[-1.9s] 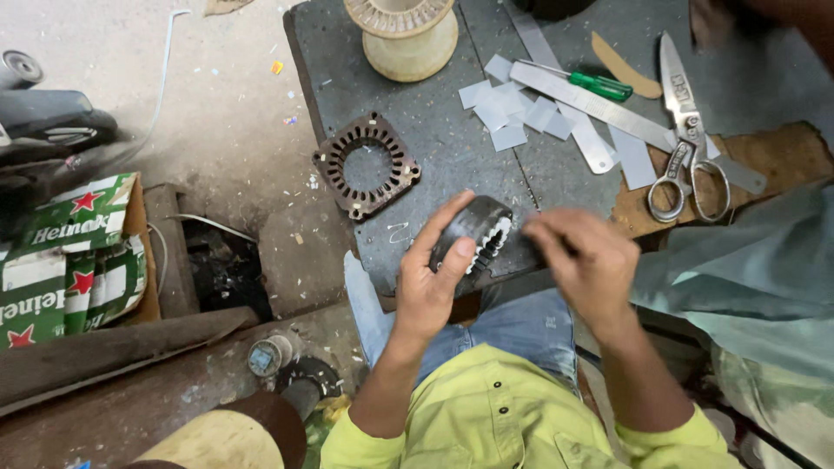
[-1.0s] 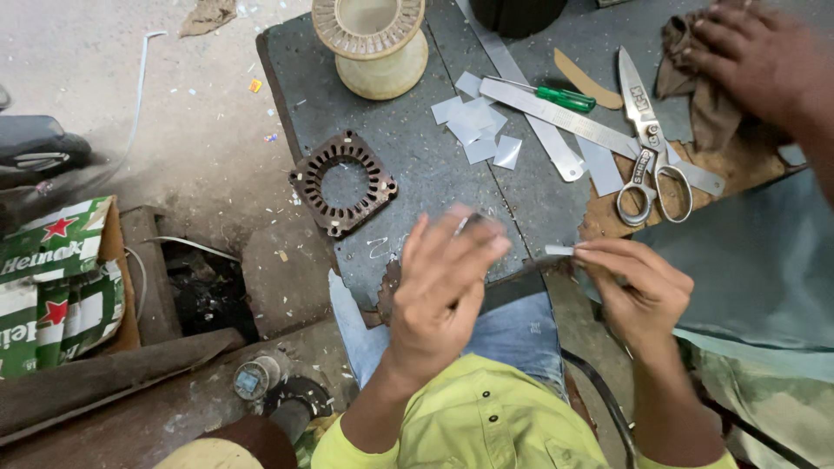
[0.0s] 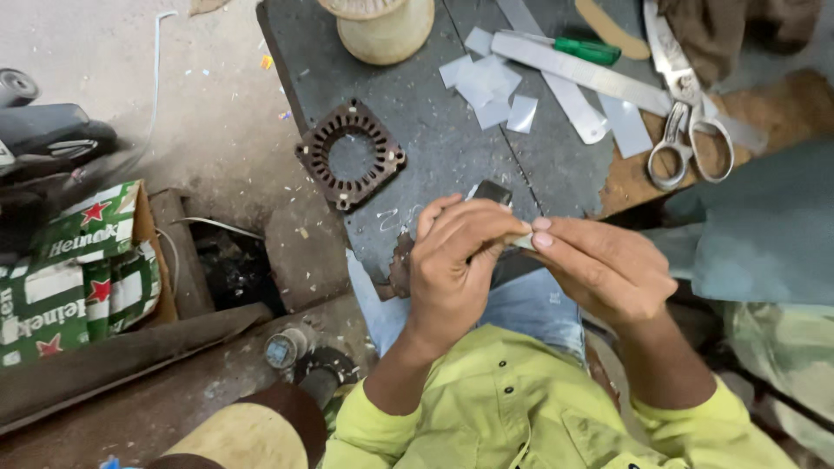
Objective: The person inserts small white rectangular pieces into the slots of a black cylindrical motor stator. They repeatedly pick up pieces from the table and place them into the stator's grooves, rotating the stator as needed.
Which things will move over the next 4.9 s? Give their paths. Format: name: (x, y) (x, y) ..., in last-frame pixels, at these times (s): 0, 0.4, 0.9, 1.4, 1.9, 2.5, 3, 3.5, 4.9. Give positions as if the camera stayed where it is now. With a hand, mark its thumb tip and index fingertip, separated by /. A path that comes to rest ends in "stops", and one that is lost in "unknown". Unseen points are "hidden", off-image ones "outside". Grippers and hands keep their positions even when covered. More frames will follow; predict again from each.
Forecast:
black cylindrical motor stator: (485, 208) (462, 233) (445, 236) (456, 241) (457, 242) (471, 232) (481, 225) (478, 225) (439, 240)
small white rectangular piece: (525, 241) (505, 247) (484, 241) (494, 250) (486, 246) hidden hidden hidden hidden
small white rectangular piece: (523, 113) (523, 113) (523, 113) (523, 113) (523, 113) (516, 106) (575, 212) (533, 231) (483, 255)
left hand: (511, 235)/(516, 226) (462, 221)/(449, 168) (424, 228)/(425, 185) (448, 235)/(440, 192) (451, 236)/(443, 193) (483, 243)/(467, 193) (501, 228)/(492, 179) (521, 233)/(517, 203) (420, 231)/(420, 188)
right hand: (537, 235)/(542, 230) (514, 256)/(519, 239) (500, 247)/(496, 232) (497, 266)/(512, 231) (500, 251)/(502, 239) (509, 165)/(525, 109) (601, 240)/(585, 221) (543, 243)/(567, 226) (492, 268)/(494, 254)

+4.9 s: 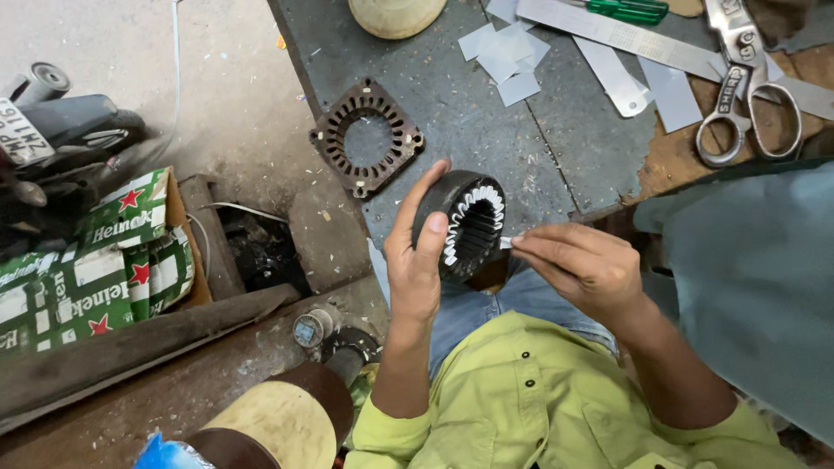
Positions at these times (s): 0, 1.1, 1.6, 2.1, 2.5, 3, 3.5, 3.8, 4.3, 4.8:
black cylindrical motor stator: (460, 224) (469, 230) (479, 219) (497, 209) (512, 191) (506, 199) (502, 201) (499, 199) (483, 216) (469, 226)
small white rectangular piece: (517, 87) (517, 87) (517, 87) (591, 180) (612, 214) (590, 218) (558, 222) (549, 230) (559, 227) (506, 237)
left hand: (440, 215)/(440, 169) (460, 228)/(449, 179) (488, 226)/(465, 175) (515, 217)/(492, 168) (547, 218)/(551, 172) (557, 225)/(557, 203) (539, 221)/(541, 221) (534, 222)/(532, 219) (487, 216)/(467, 158) (458, 231)/(449, 180)
right hand: (517, 252)/(519, 238) (518, 246)/(519, 231) (532, 149)/(531, 109) (585, 236)/(581, 183) (609, 227)/(621, 203) (594, 223)/(615, 188) (581, 232)/(572, 216) (571, 230)/(561, 221) (565, 236)/(581, 213) (517, 246)/(514, 229)

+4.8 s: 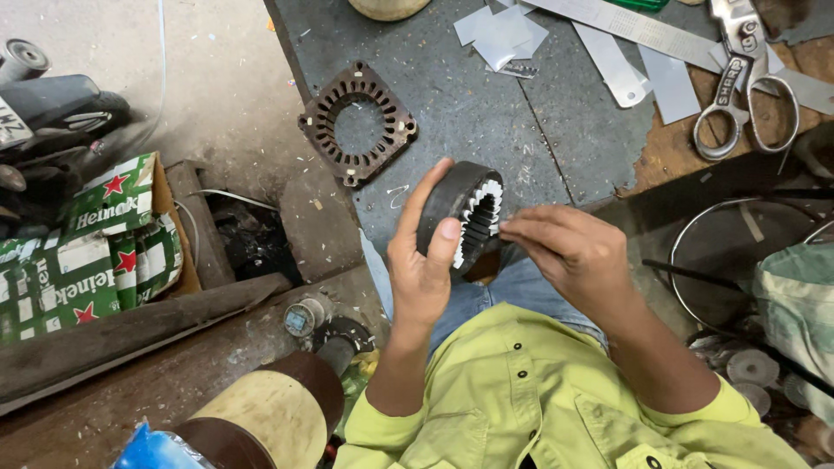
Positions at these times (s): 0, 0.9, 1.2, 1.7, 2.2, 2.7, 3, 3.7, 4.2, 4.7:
left hand: (452, 221)/(443, 169) (463, 224)/(444, 169) (460, 224)/(444, 169) (455, 224)/(441, 170) (456, 223)/(444, 169) (454, 223)/(440, 169) (464, 225)/(444, 172) stops
right hand: (511, 236)/(509, 220) (508, 222)/(512, 212) (505, 225)/(509, 215) (503, 232)/(509, 218) (507, 237)/(507, 219) (499, 249)/(513, 214) (505, 242)/(512, 217) (507, 236)/(511, 222) (511, 238)/(503, 224) (504, 243)/(504, 226)

